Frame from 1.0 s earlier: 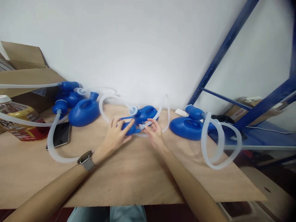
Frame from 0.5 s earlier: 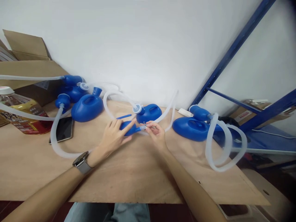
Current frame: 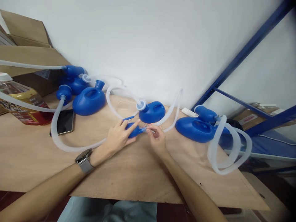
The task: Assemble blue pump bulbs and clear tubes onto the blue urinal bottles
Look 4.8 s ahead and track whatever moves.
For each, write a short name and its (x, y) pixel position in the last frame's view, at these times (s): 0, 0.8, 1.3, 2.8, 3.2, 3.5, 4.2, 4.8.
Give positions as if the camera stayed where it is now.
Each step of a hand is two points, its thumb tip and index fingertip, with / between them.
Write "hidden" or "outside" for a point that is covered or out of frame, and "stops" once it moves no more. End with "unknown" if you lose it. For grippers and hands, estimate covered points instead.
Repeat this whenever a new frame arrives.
blue pump bulb with handle: (133, 129) (136, 126) (132, 128) (127, 123) (131, 127) stops
clear corrugated tube: (179, 96) (169, 102) (169, 104) (170, 106) (171, 108) (169, 105) (172, 101) (172, 102)
left hand: (134, 136)/(139, 121) (137, 131)/(131, 117) (130, 128)/(123, 121) (126, 121)/(119, 117) (129, 125)/(123, 120) (131, 129)/(123, 122) (133, 132)/(125, 123) (132, 131)/(127, 121)
right hand: (147, 129)/(146, 129) (157, 122)/(158, 118) (152, 130)/(151, 127) (158, 123)/(156, 116) (151, 127)/(149, 124) (151, 127)/(150, 119) (150, 127)/(155, 113) (151, 128)/(154, 113)

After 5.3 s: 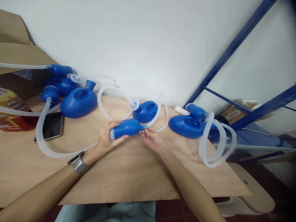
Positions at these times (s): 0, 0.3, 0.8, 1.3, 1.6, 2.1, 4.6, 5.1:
blue pump bulb with handle: (127, 128) (126, 128) (133, 130) (133, 114) (141, 107) (159, 94) stops
clear corrugated tube: (165, 104) (166, 104) (168, 109) (175, 112) (174, 115) (130, 91) stops
blue urinal bottle: (146, 112) (146, 112) (146, 112) (147, 116) (148, 126) (151, 116) (159, 106) (159, 106)
blue urinal bottle: (79, 102) (79, 102) (79, 102) (79, 102) (79, 102) (79, 102) (105, 107) (112, 112)
clear corrugated tube: (49, 153) (49, 153) (49, 153) (49, 153) (49, 153) (49, 153) (239, 132) (145, 184)
left hand: (126, 135)/(120, 124) (126, 134)/(119, 123) (130, 138)/(130, 126) (134, 119)/(127, 110) (144, 112)/(140, 105) (130, 124)/(128, 113) (108, 112)/(107, 103) (114, 123)/(114, 114)
right hand: (143, 129)/(142, 129) (143, 128)/(142, 129) (153, 119)/(150, 113) (142, 124)/(145, 114) (135, 138)/(139, 124) (146, 124)/(145, 114) (222, 128)/(236, 90) (144, 125)/(141, 109)

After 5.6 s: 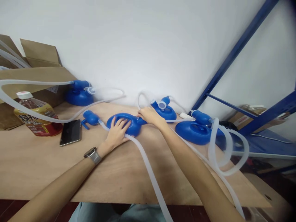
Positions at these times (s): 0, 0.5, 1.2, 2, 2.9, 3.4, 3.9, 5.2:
blue urinal bottle: (125, 125) (125, 125) (123, 123) (123, 122) (127, 116) stops
blue pump bulb with handle: (91, 118) (91, 118) (91, 118) (91, 118) (114, 143) (162, 97) (154, 115) (162, 123)
clear corrugated tube: (156, 188) (156, 188) (156, 188) (156, 188) (157, 195) (194, 179) (173, 180) (208, 189)
white plastic ring: (144, 117) (147, 119) (144, 117) (151, 124) (156, 132) (158, 137) stops
white plastic ring: hidden hidden hidden hidden hidden (156, 86) (152, 104) (153, 114)
translucent round lid with tab: hidden hidden hidden hidden hidden hidden (152, 102) (151, 114)
left hand: (133, 135)/(131, 122) (133, 134)/(131, 122) (129, 133)/(127, 120) (127, 132)/(127, 119) (177, 174)/(157, 166) (155, 127)/(167, 115) (151, 111)/(150, 100) (148, 119)/(153, 119)
right hand: (137, 115)/(139, 117) (149, 102)/(146, 110) (146, 119)/(146, 118) (148, 116)/(155, 122) (128, 122)/(123, 128) (167, 113)/(165, 97) (153, 124)/(153, 103) (159, 128)/(151, 115)

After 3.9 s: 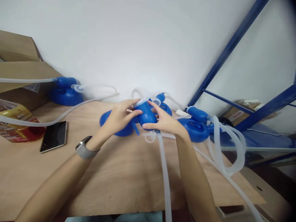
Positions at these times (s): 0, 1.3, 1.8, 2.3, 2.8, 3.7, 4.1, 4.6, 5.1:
blue pump bulb with handle: (146, 114) (154, 123) (169, 124) (157, 129) (150, 125) (164, 103) (153, 100) stops
clear corrugated tube: (166, 185) (203, 193) (207, 194) (190, 192) (178, 191) (172, 187) (145, 187) (141, 186) (131, 185)
white plastic ring: (142, 102) (145, 114) (159, 116) (148, 122) (141, 121) (141, 137) stops
translucent round lid with tab: (142, 101) (143, 113) (132, 127) (132, 130) (131, 133) stops
left hand: (141, 110)/(141, 98) (139, 119)/(145, 119) (124, 121)/(129, 125) unknown
right hand: (144, 124)/(145, 101) (151, 129)/(143, 114) (168, 133)/(158, 114) (155, 137)/(146, 120) (151, 136)/(140, 115) (161, 105)/(166, 94) (152, 98)/(150, 97) (155, 96)/(153, 98) (153, 97)/(156, 95)

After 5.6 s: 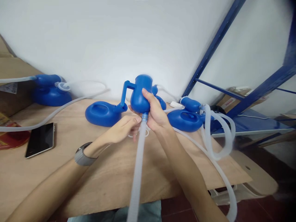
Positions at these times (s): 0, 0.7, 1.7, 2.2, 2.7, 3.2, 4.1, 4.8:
blue pump bulb with handle: (142, 94) (146, 95) hidden (166, 87) (146, 108) (141, 112) (145, 105) (146, 108)
clear corrugated tube: (136, 182) (100, 182) (107, 185) (113, 189) (67, 182) (64, 182) stops
white plastic ring: (132, 133) (132, 133) (132, 133) (132, 133) (132, 133) (132, 133) (134, 107) (139, 111)
left hand: (142, 117)/(135, 129) (146, 115)/(140, 122) (156, 127)/(141, 142) (133, 119)/(128, 124) (108, 119)/(100, 118) (120, 134)/(123, 125) (135, 111)/(135, 100) (140, 117)/(140, 103)
right hand: (141, 86)/(140, 89) (133, 94)/(142, 92) unknown

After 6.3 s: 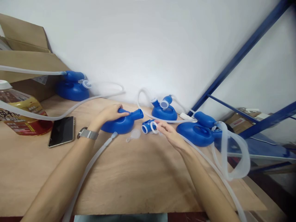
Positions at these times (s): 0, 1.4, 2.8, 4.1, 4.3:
blue urinal bottle: (118, 121) (117, 121) (116, 120) (123, 125) (123, 125)
white plastic ring: (154, 127) (140, 114) (138, 113) (144, 121) (144, 122)
translucent round lid with tab: (135, 133) (135, 133) (138, 128) (146, 121) (146, 122)
left hand: (130, 113)/(122, 112) (129, 113)/(123, 112) (124, 111)/(117, 112) (135, 114)/(126, 116) (132, 107)/(126, 118)
right hand: (155, 126)/(155, 132) (134, 121)/(140, 106) (143, 123)/(139, 126) (143, 109)/(135, 112) (141, 111)/(135, 110)

